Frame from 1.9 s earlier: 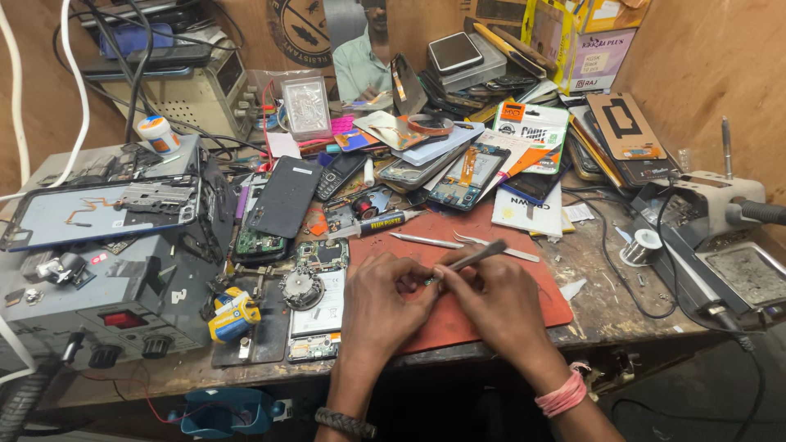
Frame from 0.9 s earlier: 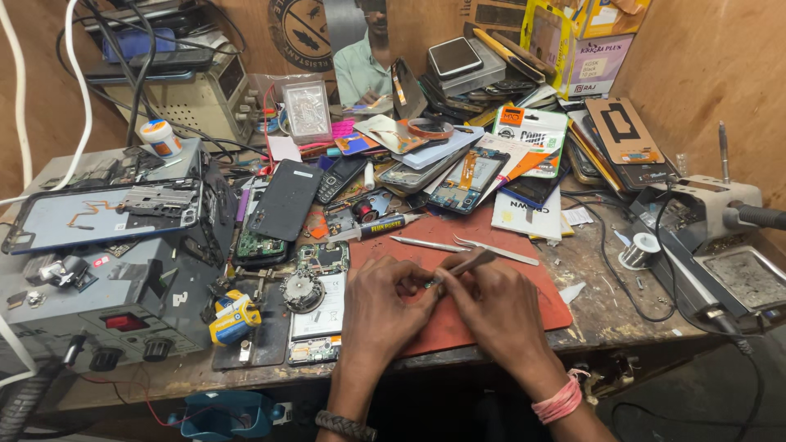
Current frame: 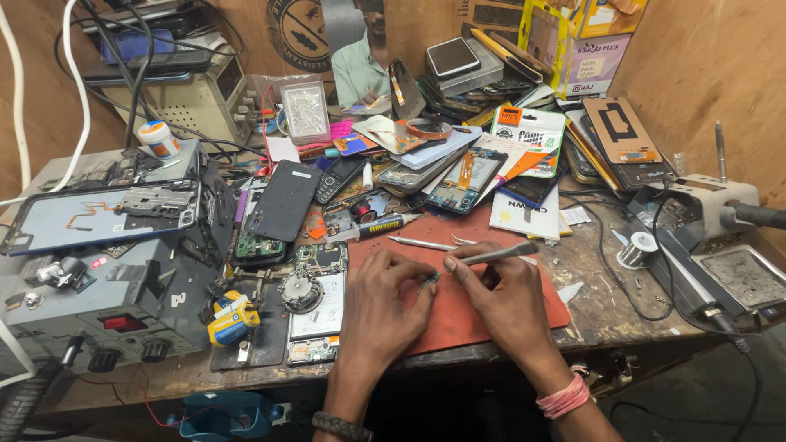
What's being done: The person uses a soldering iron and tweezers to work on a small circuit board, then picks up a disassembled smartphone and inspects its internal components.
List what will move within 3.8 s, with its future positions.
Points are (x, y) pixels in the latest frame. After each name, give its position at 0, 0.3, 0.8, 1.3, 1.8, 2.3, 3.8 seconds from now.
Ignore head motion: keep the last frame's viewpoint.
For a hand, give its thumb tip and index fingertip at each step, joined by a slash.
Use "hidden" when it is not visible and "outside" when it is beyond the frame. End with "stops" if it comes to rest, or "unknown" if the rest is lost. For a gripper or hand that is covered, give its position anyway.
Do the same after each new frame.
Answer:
flat-ended metal scraper tool: (494, 255) (483, 266) (499, 257) (477, 236) (500, 246) (475, 255) (469, 255)
left hand: (432, 286)/(426, 272) (429, 287)/(421, 275) (428, 282)/(428, 275) (426, 279)/(421, 269) (422, 285)/(427, 269) (429, 297)/(421, 278) (429, 294)/(411, 285)
right hand: (452, 265)/(453, 257) (442, 274)/(444, 262) (461, 256)/(461, 254) (487, 243)/(484, 239) (484, 242)/(487, 245) (445, 274)/(443, 269) (439, 278)/(443, 271)

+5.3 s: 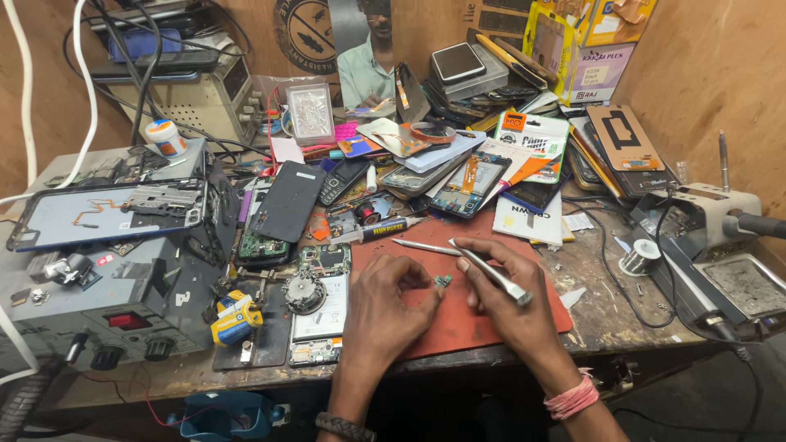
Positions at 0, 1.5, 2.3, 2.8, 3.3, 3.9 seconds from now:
flat-ended metal scraper tool: (491, 274) (493, 251) (484, 261) (485, 254) (493, 255) (493, 261)
right hand: (462, 265)/(455, 247) (463, 258)/(459, 271) (452, 267)/(450, 264) (453, 265)/(450, 266) (460, 260)/(457, 258) (459, 264)/(455, 257)

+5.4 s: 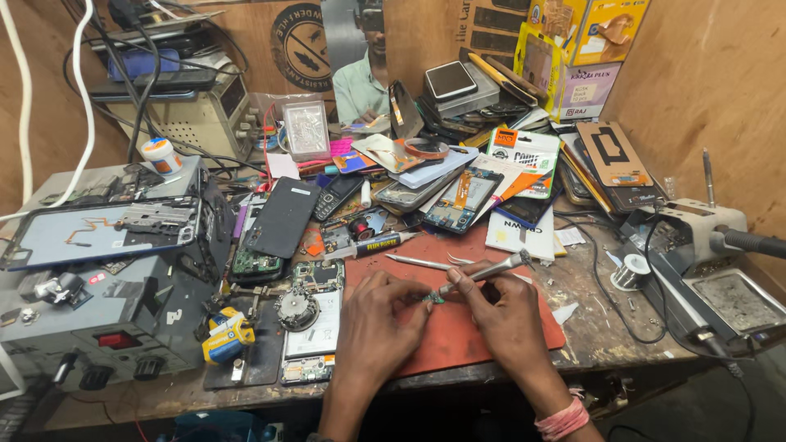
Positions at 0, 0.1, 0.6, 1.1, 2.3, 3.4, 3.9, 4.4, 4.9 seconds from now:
left hand: (427, 308)/(423, 294) (428, 309)/(425, 298) (428, 307)/(421, 301) (429, 307)/(419, 302) (428, 304)/(419, 301) (440, 310)/(421, 301) (421, 289)/(413, 289) (421, 297)/(417, 290) (426, 308)/(420, 305)
right hand: (454, 280)/(452, 278) (455, 280)/(452, 279) (449, 285)/(449, 281) (454, 281)/(454, 285) (455, 281)/(451, 282) (476, 267)/(484, 305) (475, 266)/(480, 301) (462, 277)/(452, 278) (456, 284)/(450, 288)

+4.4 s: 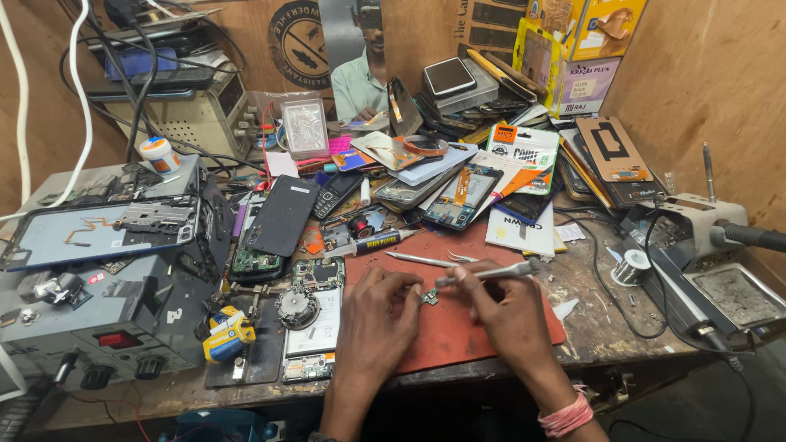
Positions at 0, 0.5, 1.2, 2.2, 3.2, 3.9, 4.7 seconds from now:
flat-ended metal scraper tool: (488, 274) (478, 279) (493, 256) (438, 272) stops
curved metal tweezers: (464, 258) (464, 258) (464, 258) (480, 258) (472, 286) (471, 301) (471, 303)
left hand: (420, 291)/(416, 285) (425, 303)/(418, 299) (422, 304)/(418, 297) (419, 300)/(415, 298) (421, 300)/(414, 295) (428, 298)/(420, 298) (430, 299)/(418, 302)
right hand: (461, 271)/(450, 272) (455, 278)/(448, 282) (479, 258)/(480, 289) (492, 266)/(494, 253) (462, 288)/(457, 274) (451, 300)/(455, 287) (451, 304)/(456, 291)

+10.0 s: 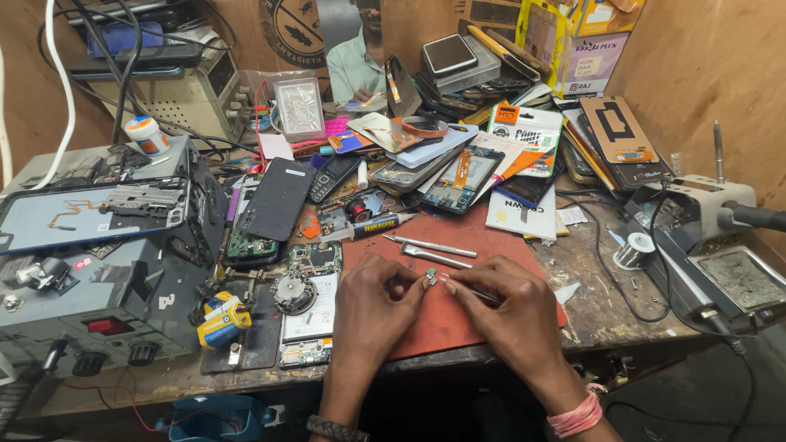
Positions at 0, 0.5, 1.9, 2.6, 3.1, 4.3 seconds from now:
curved metal tweezers: (478, 292) (477, 293) (473, 292) (473, 294) (470, 294) (488, 279)
right hand: (452, 286)/(454, 271) (451, 288)/(455, 277) (447, 290)/(447, 274) (447, 291)/(448, 278) (444, 296)/(447, 280) (467, 276)/(470, 257)

